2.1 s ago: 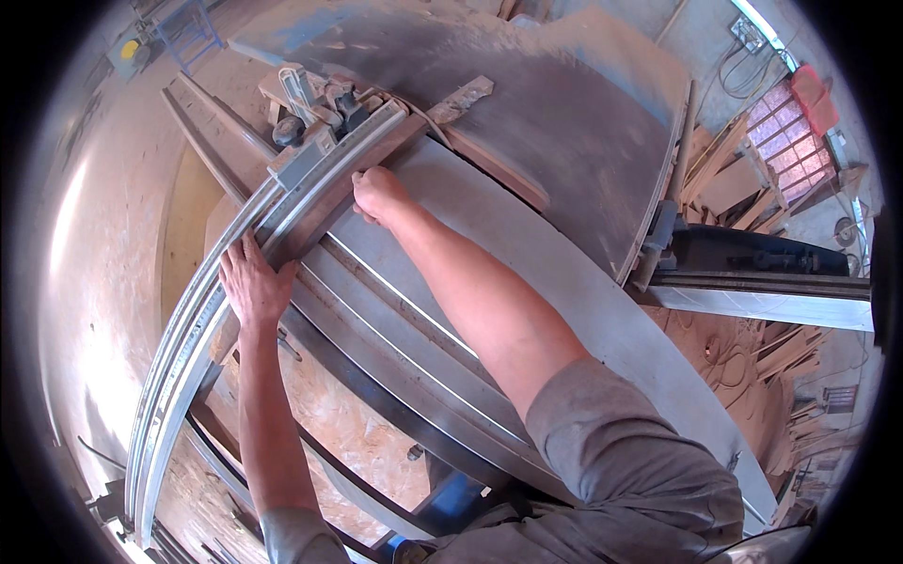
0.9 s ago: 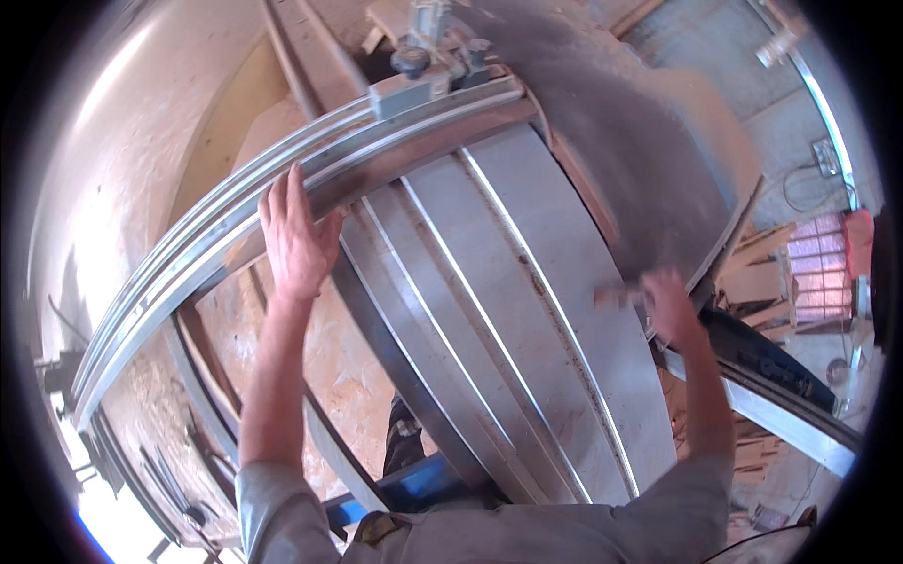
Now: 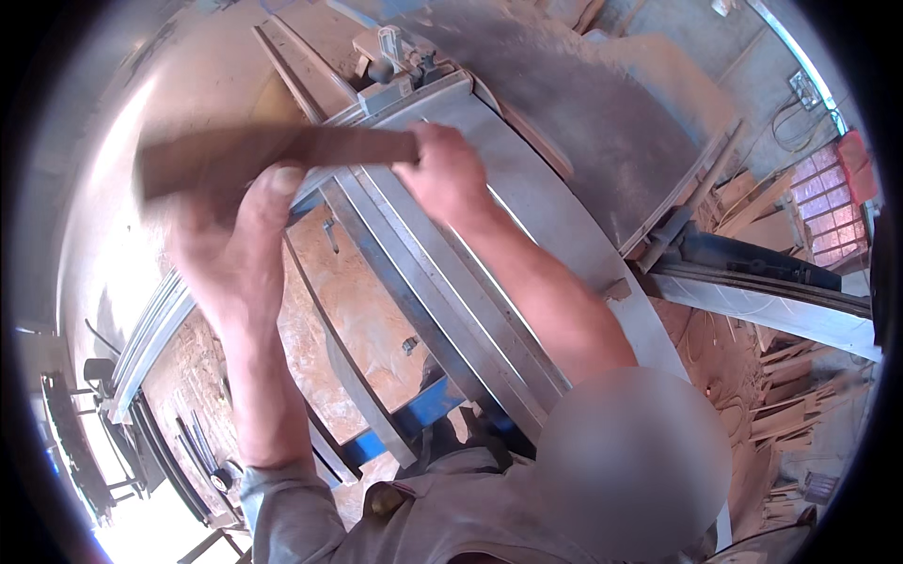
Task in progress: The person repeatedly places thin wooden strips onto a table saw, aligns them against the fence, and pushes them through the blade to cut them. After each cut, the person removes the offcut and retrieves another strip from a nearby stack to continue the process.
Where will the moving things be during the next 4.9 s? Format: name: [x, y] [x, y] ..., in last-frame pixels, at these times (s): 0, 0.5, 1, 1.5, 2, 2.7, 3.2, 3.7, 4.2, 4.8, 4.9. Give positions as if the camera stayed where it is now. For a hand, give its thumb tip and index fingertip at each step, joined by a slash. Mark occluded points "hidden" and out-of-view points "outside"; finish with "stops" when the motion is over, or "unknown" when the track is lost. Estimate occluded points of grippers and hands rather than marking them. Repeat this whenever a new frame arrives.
dark wooden strip: [310, 145] [512, 158] [479, 183] [460, 153] [452, 135] [447, 116] [431, 120] [440, 115] stops
sliding saw table with fence: [473, 261] [473, 261] [490, 284] [492, 257] [484, 252] [479, 249] [475, 241] [455, 241] [444, 237] stops
left hand: [281, 176]/[230, 133] [415, 247]/[387, 211] [403, 240]/[383, 220] [400, 184]/[388, 165] [397, 167]/[383, 148] [391, 157]/[379, 148] [374, 164]/[349, 126] stops
right hand: [401, 167]/[414, 131] [477, 241]/[471, 235] [428, 404]/[433, 396] [432, 424]/[436, 403] [430, 431]/[434, 403] [425, 433]/[426, 402] [419, 416]/[416, 391] [420, 133]/[421, 164] [409, 126]/[407, 154] stops

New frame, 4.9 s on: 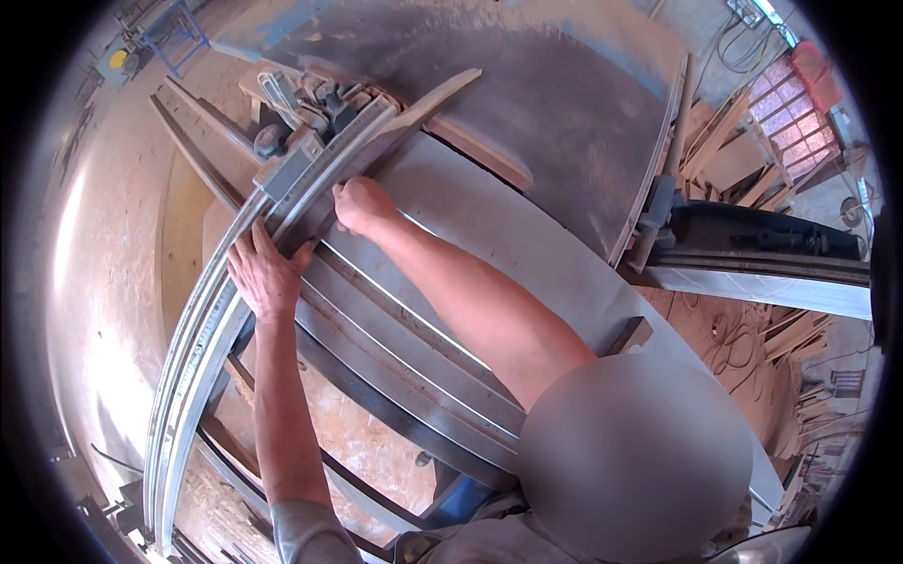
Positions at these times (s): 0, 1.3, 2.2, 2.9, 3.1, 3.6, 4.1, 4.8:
dark wooden strip: [364, 158] [346, 182] [345, 167] [345, 185] [337, 187] [349, 202] [553, 398] [593, 437]
short pale wood offcut: hidden [472, 111] [601, 381] [612, 381] [623, 386] [626, 385] [685, 405] [694, 412]
sliding saw table with fence: [420, 303] [438, 292] [466, 318] [473, 310] [480, 308] [504, 311] stops
left hand: [304, 248]/[256, 217] [299, 255]/[261, 217] [283, 244]/[268, 234] [301, 263]/[284, 250] [283, 254]/[269, 256] [326, 276]/[295, 260] [504, 460]/[496, 446] [380, 488]/[392, 486]
right hand: [332, 184]/[346, 222] [506, 104]/[482, 97] [629, 366]/[616, 349] [619, 395]/[623, 370] [628, 401]/[634, 377] [630, 399]/[636, 375] [681, 424]/[688, 403] [693, 427]/[701, 394]

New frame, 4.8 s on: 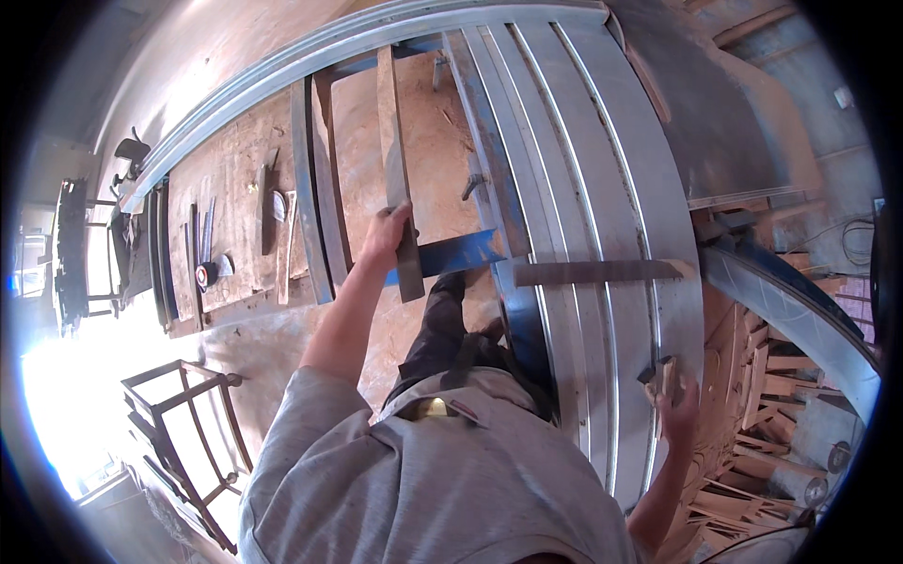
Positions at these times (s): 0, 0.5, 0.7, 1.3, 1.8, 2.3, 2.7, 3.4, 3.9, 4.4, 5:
long tapered wooden strip: [397, 176] [361, 226] [384, 207] [523, 101] [570, 95] [585, 76] [582, 52] [566, 36] [567, 32] [569, 25] [560, 23]
short pale wood offcut: [672, 381] [647, 390] stops
sliding saw table with fence: [586, 211] [586, 211] [586, 211] [584, 193] [581, 192] [560, 181] [572, 185] [573, 172] [568, 169] [553, 165] [552, 180]
left hand: [408, 201]/[413, 216] [342, 277]/[374, 292] [361, 301]/[363, 303] [464, 136]/[457, 107] [541, 115]/[531, 91] [544, 82]/[542, 64] [548, 59]/[546, 42] [538, 44]/[536, 29] [545, 41]/[542, 24] [534, 32]/outside [531, 34]/[524, 5]
right hand: [662, 397]/[685, 372] [654, 359]/[671, 334] [603, 321]/[620, 287] [452, 271]/[462, 248] [449, 280]/[463, 250] [446, 289]/[457, 255] [447, 287]/[459, 259] [451, 291]/[463, 261] [456, 273]/[463, 262] [448, 277]/[457, 263] [563, 53]/[558, 69]

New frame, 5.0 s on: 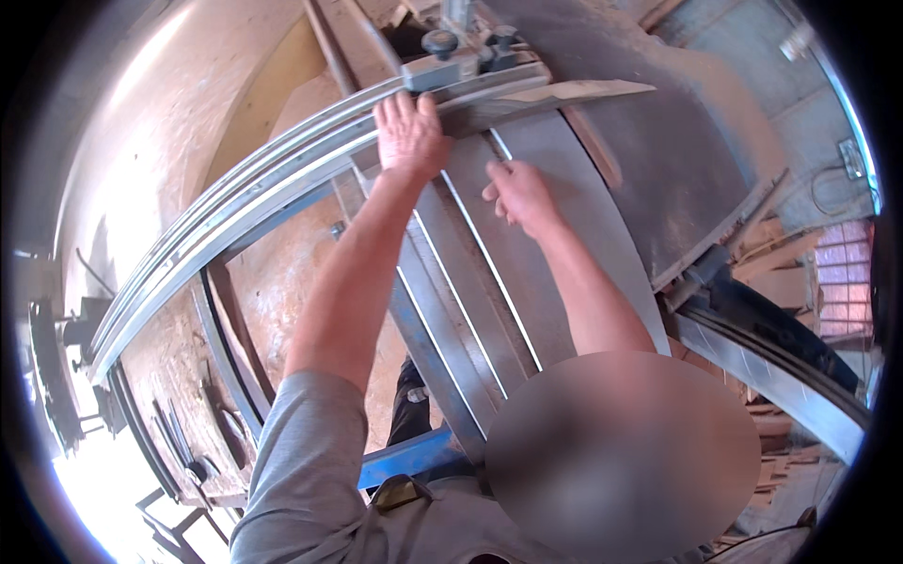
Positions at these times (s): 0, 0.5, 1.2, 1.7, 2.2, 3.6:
long tapered wooden strip: [477, 114] [478, 110] [483, 106] [470, 111] [461, 120] [436, 139]
pointed pale wood offcut: hidden hidden hidden [593, 86] [598, 94] [610, 391]
sliding saw table with fence: [501, 275] [486, 257] [497, 252] [501, 249] [508, 229] [500, 294]
left hand: [442, 138]/[425, 98] [436, 140]/[420, 104] [430, 138]/[416, 96] [428, 141]/[415, 98] [426, 143]/[439, 107] [387, 180]/[366, 162]
right hand: [489, 163]/[485, 185] [472, 114]/[463, 132] [465, 112]/[456, 137] [574, 147]/[584, 159] [615, 108]/[598, 89] [615, 391]/[606, 371]

